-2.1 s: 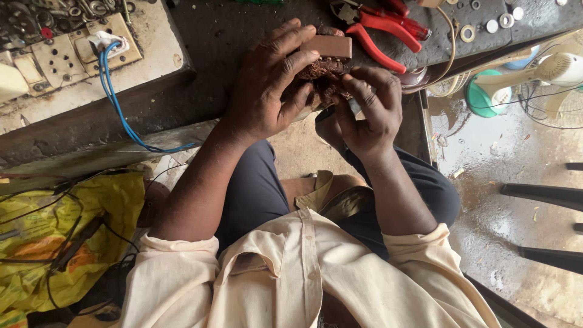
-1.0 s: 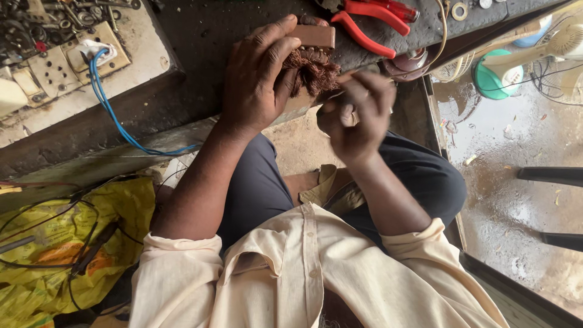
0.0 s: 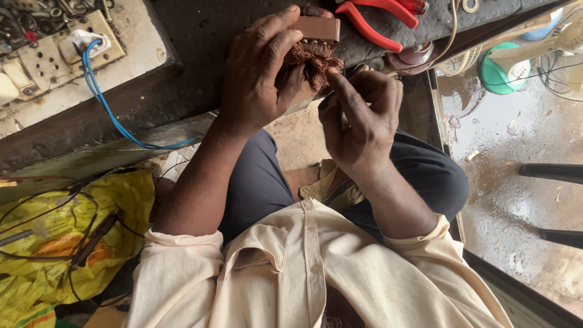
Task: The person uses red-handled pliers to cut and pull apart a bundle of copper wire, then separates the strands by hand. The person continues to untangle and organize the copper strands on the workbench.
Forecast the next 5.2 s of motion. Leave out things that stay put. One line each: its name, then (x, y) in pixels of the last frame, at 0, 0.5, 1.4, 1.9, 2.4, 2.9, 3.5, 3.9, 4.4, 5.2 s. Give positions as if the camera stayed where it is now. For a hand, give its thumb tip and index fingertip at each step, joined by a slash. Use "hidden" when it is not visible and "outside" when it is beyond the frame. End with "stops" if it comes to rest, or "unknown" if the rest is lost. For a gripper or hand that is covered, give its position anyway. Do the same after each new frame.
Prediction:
motor stator with copper wire windings: (314, 47) (314, 42) (313, 49) (308, 51) (314, 51) (318, 45) (318, 51) (322, 51) (324, 50) (329, 59)
left hand: (304, 65)/(295, 31) (302, 67)/(293, 29) (273, 46)/(278, 13) (274, 50)/(272, 12) (294, 63)/(286, 19) (301, 56)/(299, 28) (292, 48)/(297, 24) (296, 57)/(295, 16) (304, 64)/(298, 20) (314, 82)/(302, 31)
right hand: (334, 104)/(333, 72) (316, 91)/(298, 51) (281, 122)/(290, 69) (299, 115)/(301, 91) (290, 99)/(291, 75) (291, 92)/(301, 75) (302, 96)/(302, 79) (317, 98)/(314, 79) (311, 108)/(316, 84) (318, 98)/(343, 81)

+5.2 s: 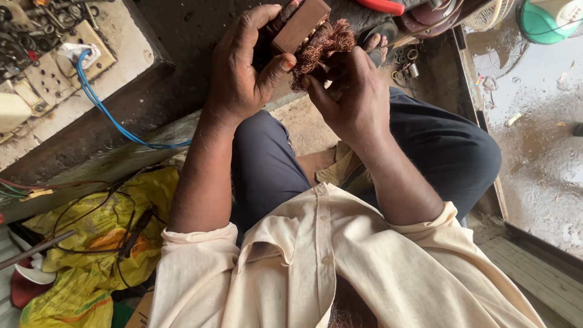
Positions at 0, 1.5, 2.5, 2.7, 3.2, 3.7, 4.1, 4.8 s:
motor stator with copper wire windings: (308, 36) (303, 33) (312, 34) (311, 36) (288, 25) (283, 30) (272, 31) (272, 32)
left hand: (292, 65)/(273, 10) (288, 50)/outside (305, 58)/outside (307, 27)/outside (287, 21)/outside (269, 42)/(248, 11) (282, 73)/(241, 7) (287, 84)/(244, 11)
right hand: (304, 81)/(329, 58) (323, 65)/(343, 46) (307, 84)/(313, 68) (307, 79)/(309, 68) (320, 89)/(340, 71) (305, 52)/(316, 35) (305, 32)/(313, 17) (316, 20)/(326, 8)

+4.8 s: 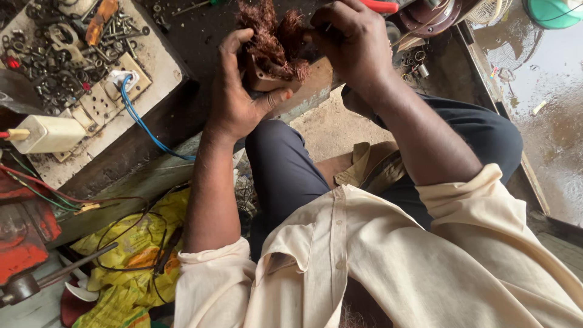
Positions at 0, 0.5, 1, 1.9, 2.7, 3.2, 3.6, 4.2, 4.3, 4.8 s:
motor stator with copper wire windings: (275, 50) (281, 51) (280, 57) (273, 48) (283, 45) (290, 44) (278, 57) (283, 54) (284, 52) (289, 49)
left hand: (292, 96)/(248, 35) (295, 98)/(256, 41) (290, 103)/(258, 44) (295, 71)/(237, 38) (295, 65)/(242, 18) (292, 63)/(247, 22) (292, 66)/(240, 37) (290, 62)/(242, 33) (291, 62)/(243, 31) (294, 66)/(245, 28)
right hand: (315, 36)/(322, 24) (302, 51)/(311, 46) (296, 53)/(314, 32) (292, 50)/(304, 49) (305, 51)/(311, 64) (307, 71)/(311, 81) (310, 86)/(334, 33) (300, 61)/(305, 59) (304, 61)/(306, 57) (308, 73)/(308, 56)

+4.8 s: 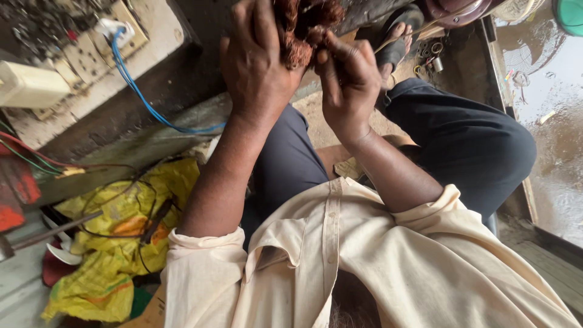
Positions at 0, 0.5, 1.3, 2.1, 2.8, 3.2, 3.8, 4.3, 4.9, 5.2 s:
motor stator with copper wire windings: (305, 25) (294, 31) (289, 34) (292, 44) (292, 43) (280, 31) (284, 23) (278, 34) (282, 23) (289, 27)
left hand: (308, 44)/outside (302, 48)/(251, 9) (304, 62)/(251, 7) (299, 65)/(258, 14) (298, 61)/(262, 6) (288, 68)/outside (313, 52)/outside (280, 81)/outside (290, 75)/outside (292, 76)/outside
right hand: (323, 54)/(325, 34) (300, 54)/(332, 6) (326, 46)/(336, 14) (307, 33)/outside (315, 59)/(320, 44) (302, 93)/(312, 49) (347, 69)/(373, 24) (307, 63)/(324, 13) (328, 33)/outside (335, 25)/outside

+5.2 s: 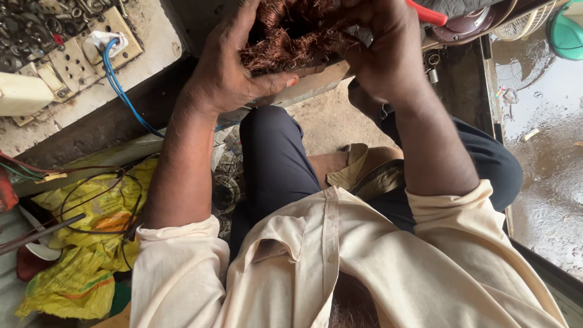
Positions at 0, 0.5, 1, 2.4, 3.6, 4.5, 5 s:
motor stator with copper wire windings: (290, 35) (275, 36) (265, 35) (282, 51) (266, 64) (276, 34) (269, 22)
left hand: (289, 82)/outside (284, 81)/outside (290, 82)/outside (272, 74)/(248, 2) (288, 96)/(238, 5) (277, 75)/outside (275, 73)/outside
right hand: (335, 35)/(348, 3) (338, 73)/(351, 16) (291, 80)/(269, 18) (301, 126)/(301, 93) (288, 53)/outside (308, 29)/outside (311, 47)/outside

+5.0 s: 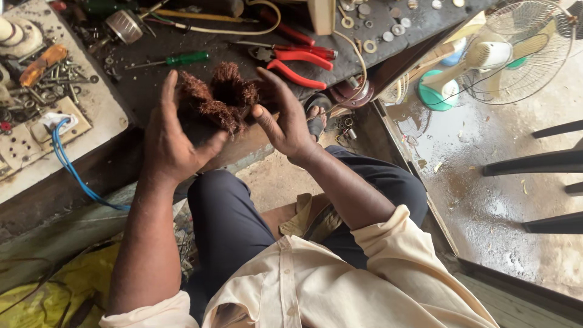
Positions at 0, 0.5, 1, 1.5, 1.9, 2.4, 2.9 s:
motor stator with copper wire windings: (219, 98) (218, 108) (217, 115) (207, 89) (220, 87) (228, 107) (233, 122)
left hand: (227, 133)/(167, 72) (233, 137)/(159, 80) (230, 139)/(165, 97) (227, 122)/(138, 63) (227, 126)/(155, 49) (238, 145)/(168, 81) (248, 157)/(181, 101)
right hand: (252, 111)/(262, 70) (243, 136)/(258, 95) (242, 147)/(253, 102) (242, 126)/(243, 82) (239, 128)/(249, 92) (261, 143)/(260, 106) (267, 159)/(271, 120)

